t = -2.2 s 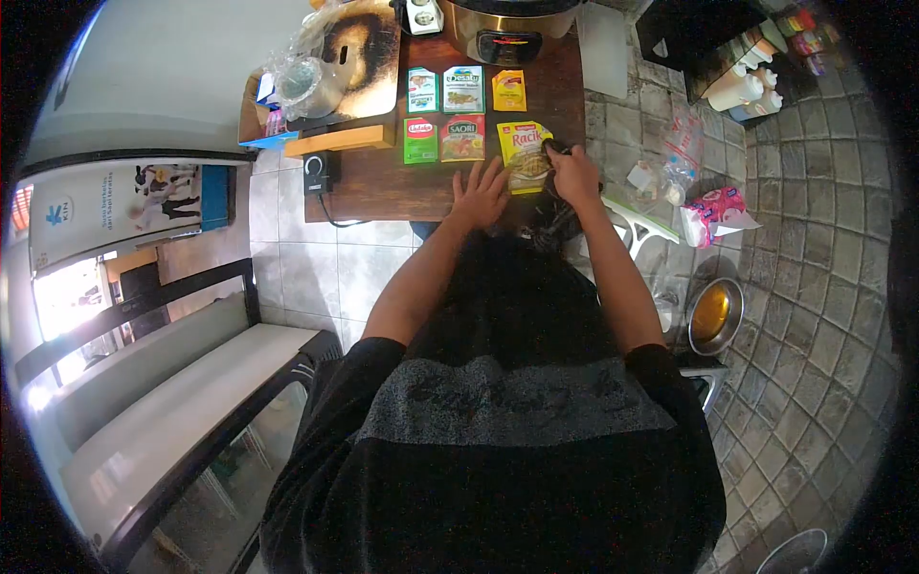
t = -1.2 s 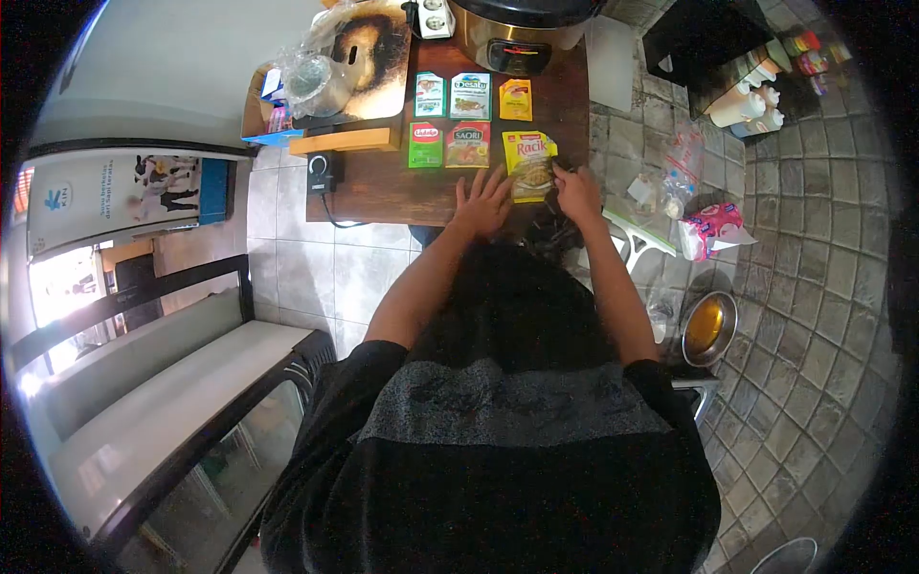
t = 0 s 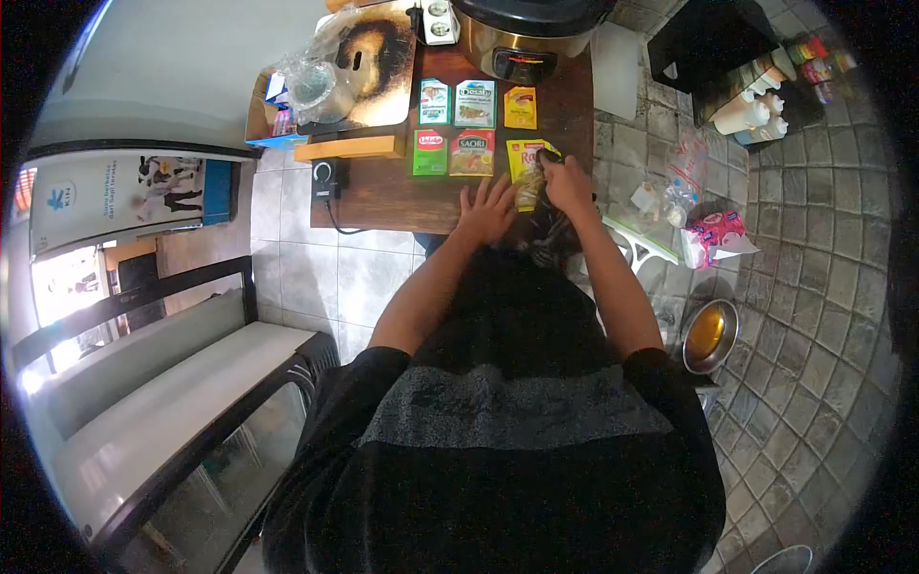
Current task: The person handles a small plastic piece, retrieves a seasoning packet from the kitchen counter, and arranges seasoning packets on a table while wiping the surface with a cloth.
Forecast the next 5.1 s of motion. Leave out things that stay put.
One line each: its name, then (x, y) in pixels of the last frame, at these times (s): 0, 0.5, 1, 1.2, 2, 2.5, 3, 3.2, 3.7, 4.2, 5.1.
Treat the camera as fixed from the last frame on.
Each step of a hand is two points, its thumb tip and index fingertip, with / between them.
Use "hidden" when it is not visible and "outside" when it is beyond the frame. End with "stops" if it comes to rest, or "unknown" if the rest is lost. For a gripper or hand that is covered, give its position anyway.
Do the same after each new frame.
right hand: (552, 173)/(541, 155) (545, 195)/(536, 178) (534, 184)/(526, 167) (534, 188)/(525, 173) (525, 175)/(515, 159) (552, 164)/(546, 144) (537, 169)/(529, 146) (556, 171)/(551, 148) (542, 176)/(532, 157) (561, 186)/(556, 167) (559, 177)/(558, 163)

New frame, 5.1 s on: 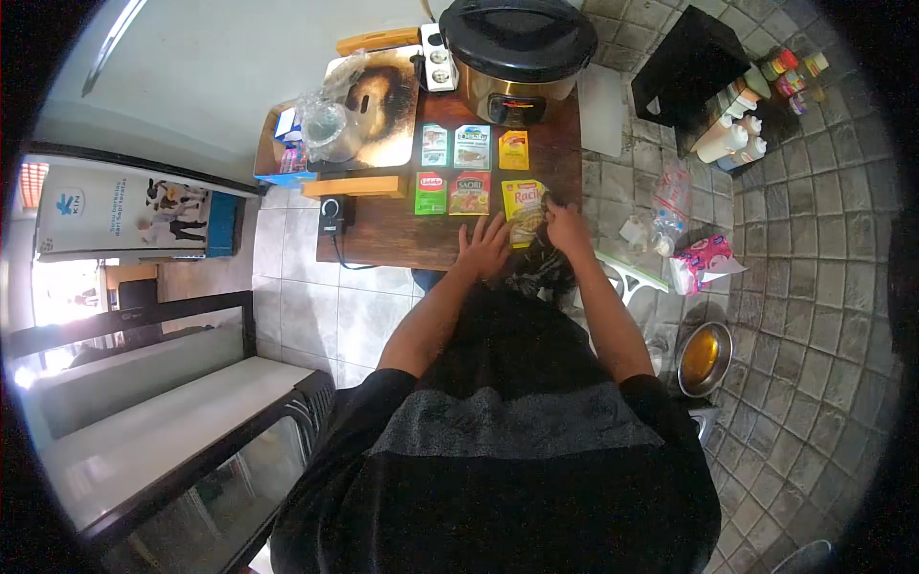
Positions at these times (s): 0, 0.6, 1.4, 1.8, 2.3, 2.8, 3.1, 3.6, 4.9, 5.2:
dark striped cloth: (543, 264) (545, 265) (542, 265) (537, 271) (532, 265) (532, 262) (531, 276) (531, 260) (536, 274) (524, 276)
right hand: (551, 214)/(550, 201) (551, 214)/(550, 202) (541, 212)/(538, 199) (535, 238)/(530, 224) (523, 222)/(511, 209) (520, 211)/(509, 197) (525, 238)/(514, 226) (517, 206)/(507, 190) (550, 240)/(545, 230) (524, 249)/(517, 239)

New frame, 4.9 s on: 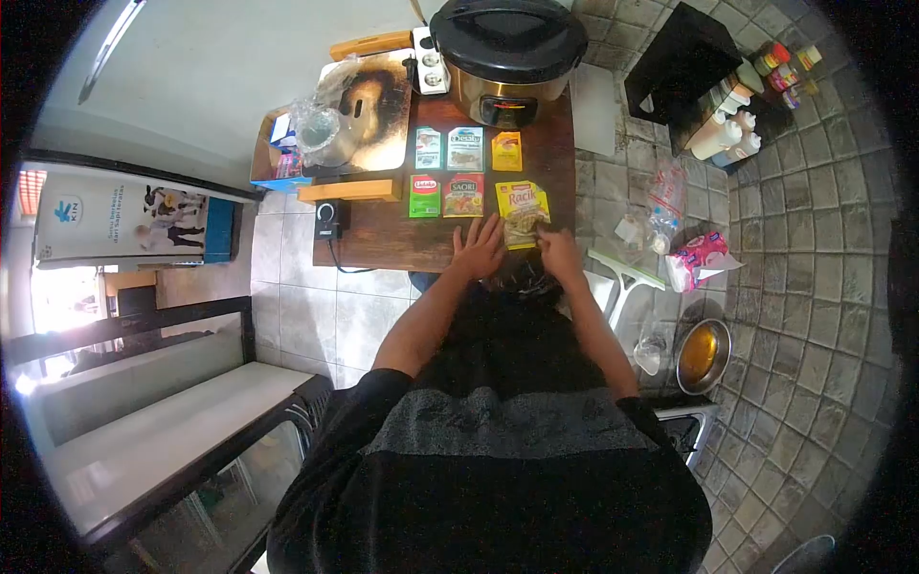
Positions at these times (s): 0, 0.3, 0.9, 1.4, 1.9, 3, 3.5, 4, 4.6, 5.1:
large yellow Racik seasoning packet: (523, 215) (523, 215) (523, 215) (523, 215) (523, 215) (515, 210) (518, 209) (519, 211) (524, 210) (537, 202)
dark striped cloth: (531, 274) (524, 277) (519, 272) (535, 276) (538, 276) (545, 276) (546, 273) (550, 267) stops
right hand: (544, 240)/(540, 230) (519, 250)/(511, 240) (524, 249)/(513, 241) (548, 246)/(537, 239) (553, 246)/(543, 238) (555, 221)/(544, 208) (566, 210)/(560, 197) (548, 227)/(562, 216) (551, 221)/(562, 222) (562, 227)/(570, 227)

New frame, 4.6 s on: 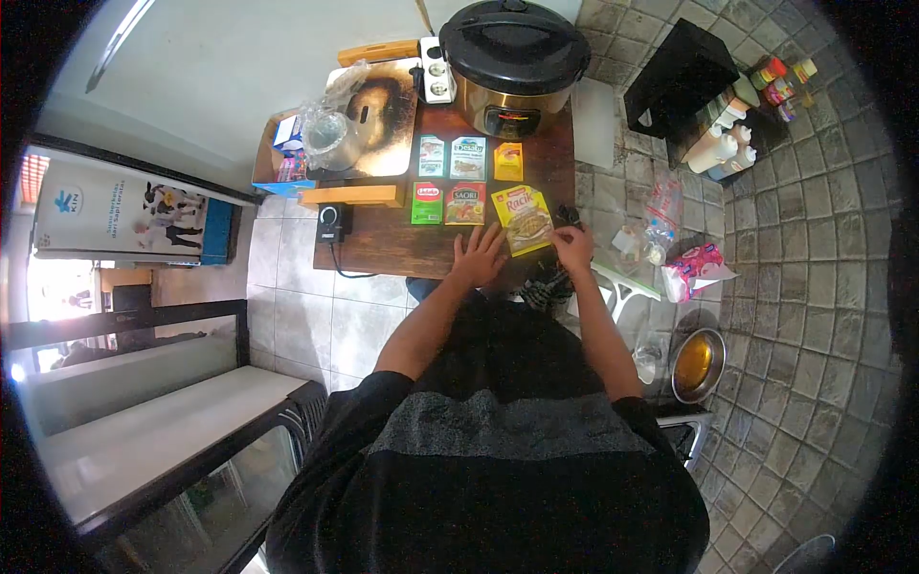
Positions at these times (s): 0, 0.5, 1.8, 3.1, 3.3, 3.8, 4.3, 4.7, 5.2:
right hand: (550, 231)/(561, 232) (561, 236)/(569, 237) (525, 259)/(533, 238) (526, 261)/(533, 239) (526, 262)/(533, 238) (526, 262)/(527, 235) (525, 259)/(532, 233) stops

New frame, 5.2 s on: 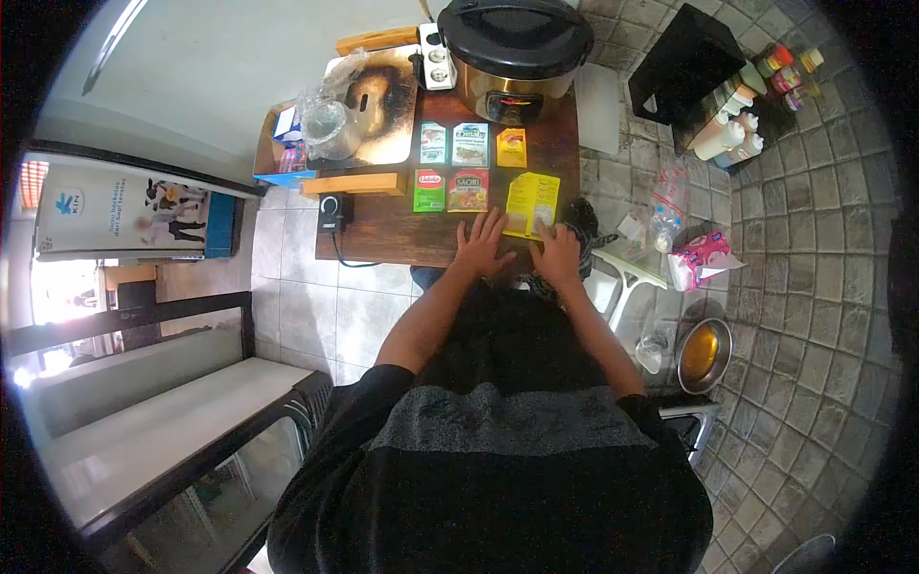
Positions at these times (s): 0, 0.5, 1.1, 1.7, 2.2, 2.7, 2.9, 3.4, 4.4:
dark striped cloth: (580, 235) (580, 235) (566, 256) (574, 256) (558, 235) (553, 232) stops
right hand: (533, 245)/(540, 221) (546, 229)/(553, 215) (570, 215)/(579, 212) (592, 229)/(590, 220) (525, 242)/(530, 228) (523, 230)/(525, 215) (522, 212)/(525, 197) (521, 237)/(526, 218) (523, 212)/(526, 195)

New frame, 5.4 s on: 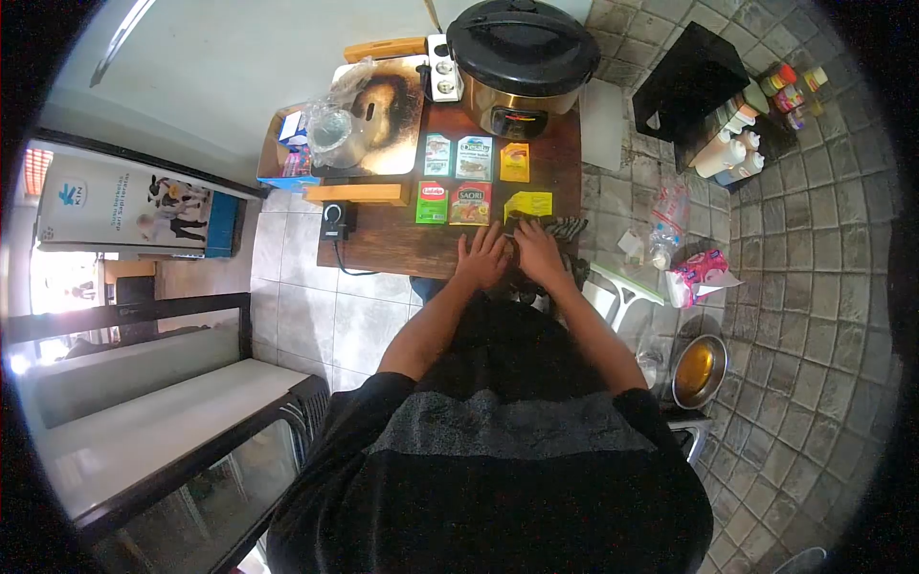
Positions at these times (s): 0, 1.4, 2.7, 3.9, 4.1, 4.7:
right hand: (525, 250)/(517, 231) (524, 229)/(519, 213) (538, 252)/(528, 238) (537, 225)/(535, 208) (539, 237)/(537, 222) (540, 225)/(539, 211)

